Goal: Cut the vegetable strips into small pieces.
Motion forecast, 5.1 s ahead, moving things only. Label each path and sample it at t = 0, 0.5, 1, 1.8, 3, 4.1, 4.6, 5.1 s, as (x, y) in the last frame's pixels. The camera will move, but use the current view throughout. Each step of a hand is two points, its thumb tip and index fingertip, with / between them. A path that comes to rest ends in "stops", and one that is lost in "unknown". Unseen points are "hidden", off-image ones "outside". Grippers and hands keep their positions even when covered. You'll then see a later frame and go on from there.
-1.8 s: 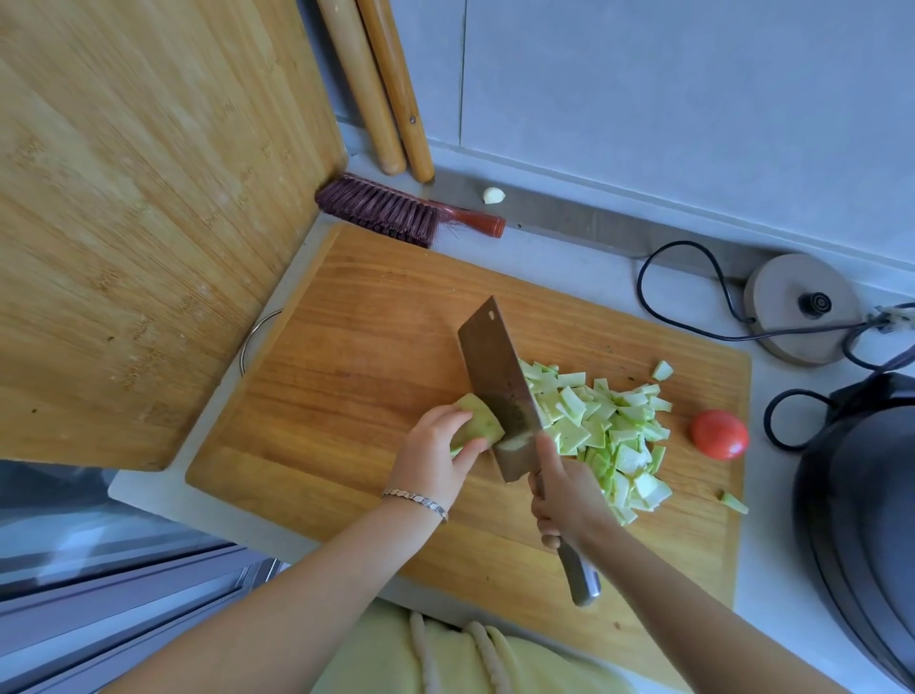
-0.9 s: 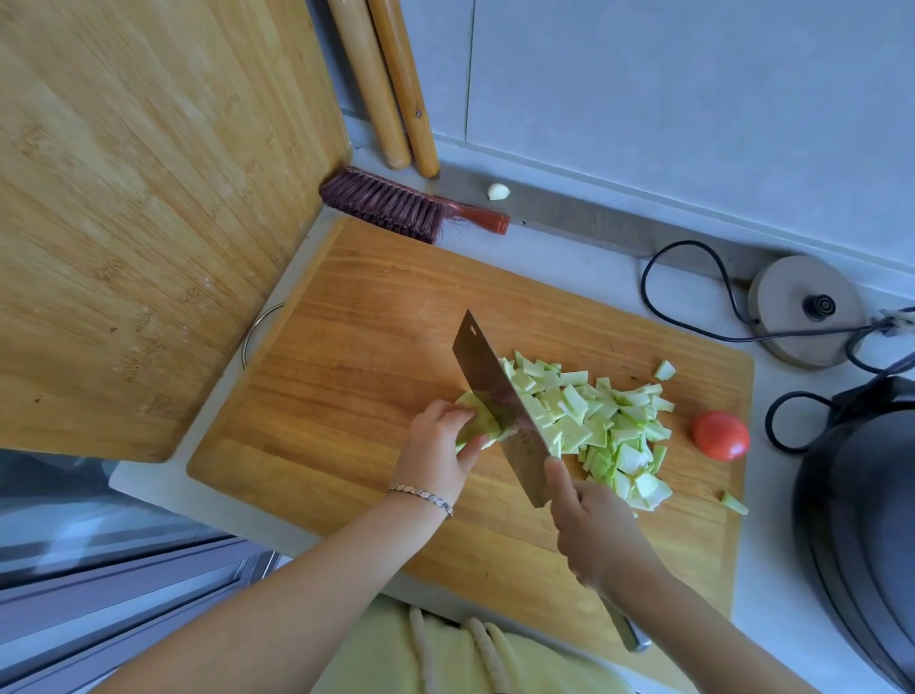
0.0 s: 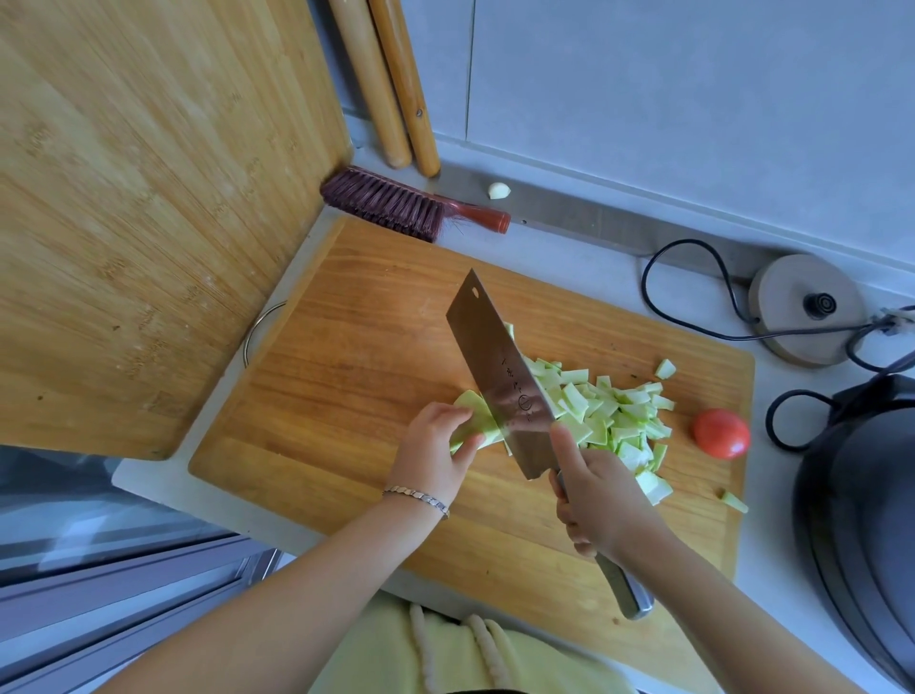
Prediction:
steel cleaver: (509, 389) (488, 408) (509, 390) (503, 423) (506, 415) (500, 397) (482, 418) (510, 399)
right hand: (547, 421)/(566, 487) (514, 441)/(532, 499) (548, 421)/(567, 489) (539, 457)/(559, 522) (541, 448)/(563, 517) (536, 428)/(558, 497) (506, 452)/(511, 514) (543, 429)/(564, 500)

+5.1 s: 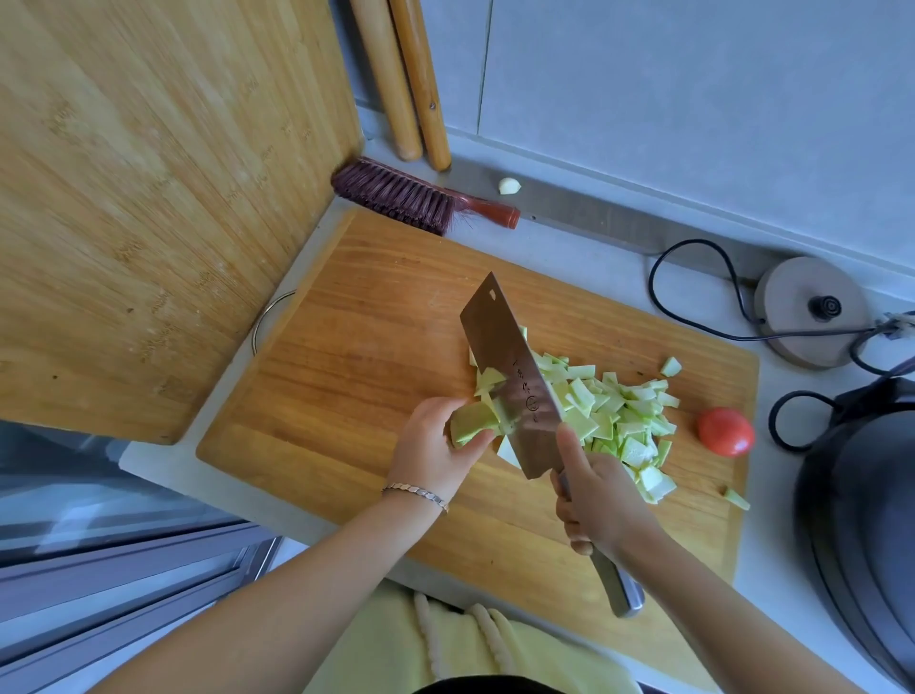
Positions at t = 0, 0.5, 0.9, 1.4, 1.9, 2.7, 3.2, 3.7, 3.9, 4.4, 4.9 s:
steel cleaver: (520, 391) (500, 384) (513, 396) (513, 396) (490, 400) (518, 389) (522, 388) (520, 381) (517, 374) (527, 386) (519, 365)
small zucchini piece: hidden (466, 373) (456, 388) (448, 385) (448, 387) (458, 381) (466, 378) (477, 373) stops
left hand: (488, 428)/(470, 398) (464, 378)/(462, 368) (449, 391)/(456, 375) (454, 391)/(447, 382) (458, 393)/(450, 381) (458, 391)/(461, 377) (470, 382)/(469, 374) (475, 383)/(471, 373) (474, 382)/(472, 370) (473, 385)/(477, 367) (475, 386)/(476, 374)
right hand: (553, 422)/(573, 491) (529, 411)/(545, 476) (546, 423)/(559, 483) (540, 426)/(555, 482) (522, 429)/(537, 487) (546, 418)/(563, 477) (550, 417)/(564, 475) (547, 411)/(559, 470) (545, 405)/(553, 464) (550, 423)/(555, 478) (543, 393)/(551, 452)

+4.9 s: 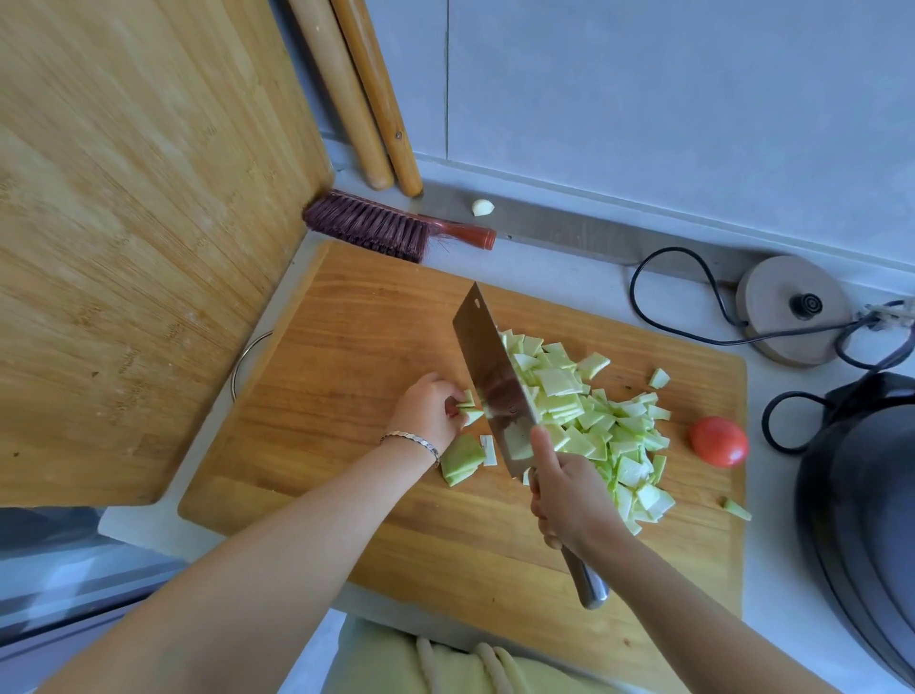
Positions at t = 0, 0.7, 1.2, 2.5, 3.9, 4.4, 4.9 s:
steel cleaver: (503, 395) (500, 408) (496, 403) (487, 398) (527, 379) (538, 390) (538, 402)
left hand: (462, 416)/(463, 403) (467, 409)/(465, 404) (464, 404)/(463, 404) (460, 408)/(464, 412) (508, 372)/(511, 351) (498, 391)/(511, 353) (505, 427)/(509, 370)
right hand: (530, 423)/(542, 484) (526, 434)/(542, 494) (520, 432)/(538, 492) (513, 426)/(530, 485) (513, 398)/(544, 390) (546, 416)/(575, 389) (560, 423)/(602, 396)

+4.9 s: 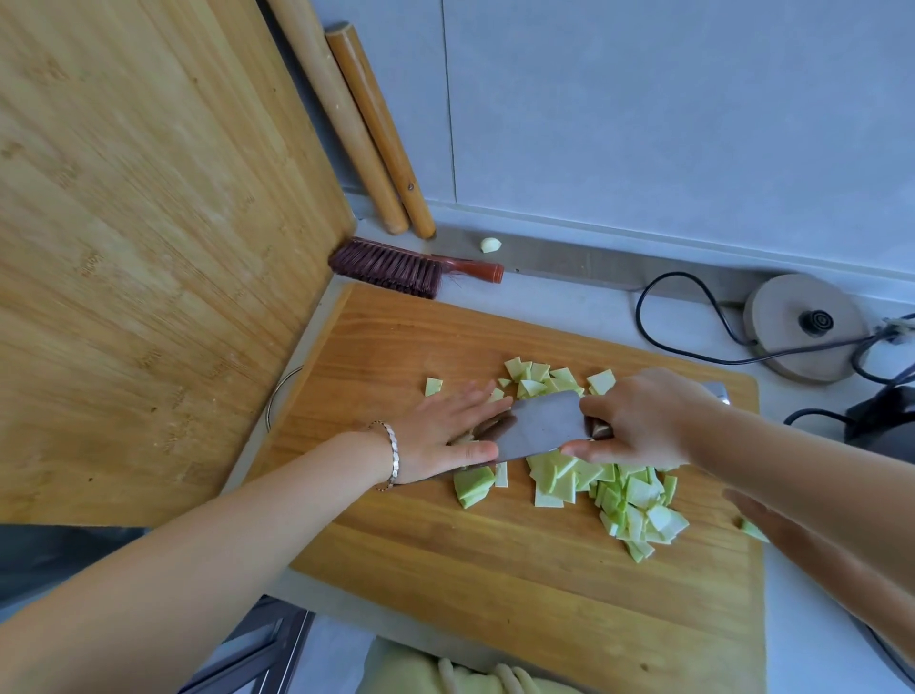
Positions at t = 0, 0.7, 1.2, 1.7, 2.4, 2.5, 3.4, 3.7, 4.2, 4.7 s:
steel cleaver: (538, 425) (536, 437) (532, 384) (527, 407) (496, 430) (506, 424) (456, 433) (461, 441) (445, 447) (461, 420)
bunch of pale green zucchini strips: (473, 484) (473, 484) (473, 484) (455, 475) (432, 465) (447, 461) (441, 466) stops
left hand: (506, 449)/(512, 396) (481, 368)/(483, 340) (381, 382)/(390, 370) (468, 483)/(484, 456) (444, 472)/(429, 430) (457, 467)/(442, 426) (447, 488)/(439, 467) (448, 486)/(443, 469) (442, 479)/(436, 464) (443, 481)/(436, 465)
right hand: (557, 444)/(598, 418) (602, 464)/(614, 429) (583, 404)/(615, 433) (565, 422)/(595, 481) (525, 442)/(549, 502) (532, 439)/(559, 497) (490, 448)/(518, 518) (494, 459)/(522, 529) (472, 473)/(489, 529) (495, 438)/(512, 511)

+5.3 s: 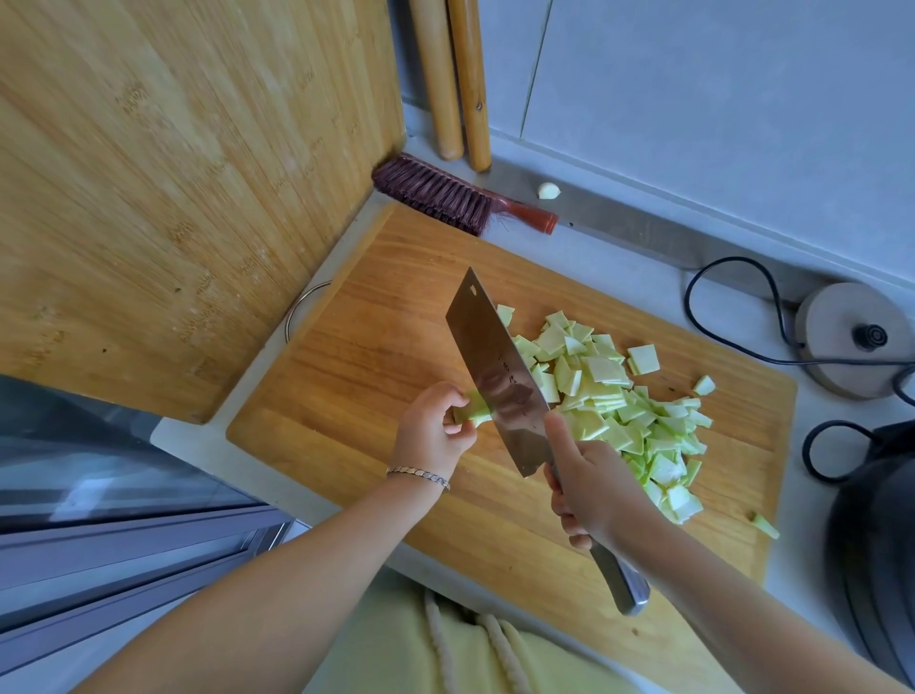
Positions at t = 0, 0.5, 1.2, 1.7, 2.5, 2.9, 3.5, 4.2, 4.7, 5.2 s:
steel cleaver: (508, 386) (488, 385) (531, 399) (548, 394) (535, 413) (552, 402) (527, 411) (517, 405) (519, 411) (530, 411)
bunch of pale green zucchini strips: (470, 409) (470, 408) (491, 448) (506, 434) (508, 434) (519, 429) (515, 437) (504, 434) stops
left hand: (469, 426)/(464, 409) (470, 426)/(465, 409) (497, 454)/(489, 422) (501, 444)/(498, 428) (497, 473)/(504, 452) (509, 465)/(509, 449) (502, 477)/(503, 457) (504, 477)/(500, 463) (504, 478)/(498, 468) (498, 477)/(498, 472)
right hand: (540, 410)/(555, 486) (515, 411)/(523, 470) (564, 424)/(569, 493) (576, 420)/(580, 488) (571, 438)/(596, 506) (585, 429)/(604, 494) (557, 446)/(568, 512) (544, 438)/(570, 493) (549, 440)/(575, 497) (567, 443)/(593, 505)

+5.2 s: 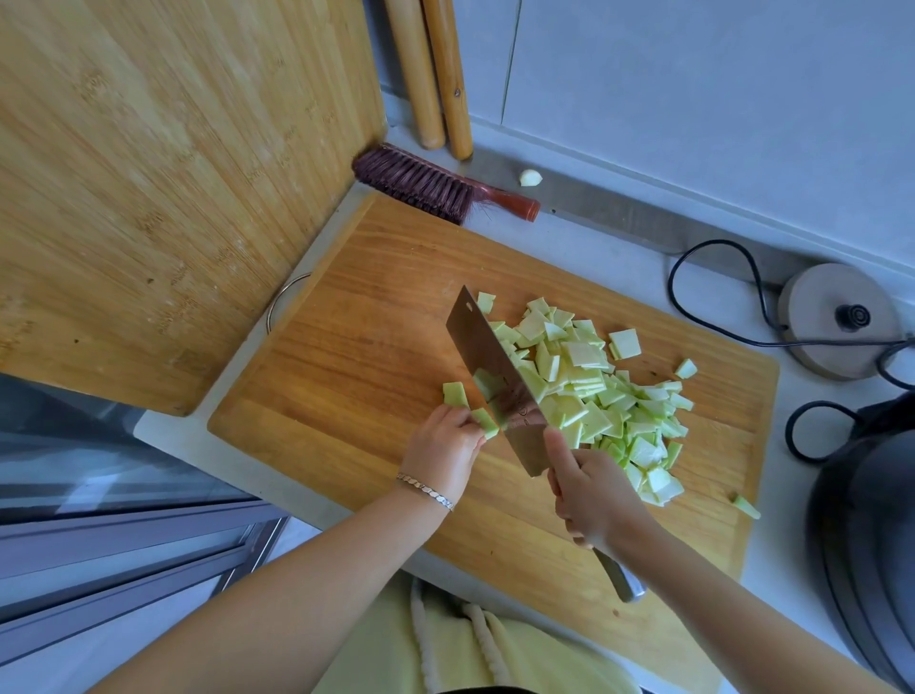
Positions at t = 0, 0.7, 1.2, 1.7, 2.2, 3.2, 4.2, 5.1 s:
steel cleaver: (506, 395) (505, 395) (493, 395) (507, 394) (508, 426) (510, 378) (493, 382) (485, 381)
small zucchini piece: (455, 393) (455, 393) (455, 393) (455, 393) (455, 393) (464, 411) stops
left hand: (479, 464)/(478, 457) (473, 463)/(479, 455) (482, 425)/(479, 419) (489, 431)/(489, 428) (479, 433)/(479, 429) (468, 419)/(459, 386) (472, 422)/(464, 407) (472, 412)/(467, 405)
right hand: (543, 425)/(568, 486) (540, 425)/(561, 489) (522, 427)/(535, 488) (542, 425)/(561, 487) (543, 452)/(560, 519) (538, 408)/(550, 476) (519, 410)/(532, 471) (513, 408)/(524, 468)

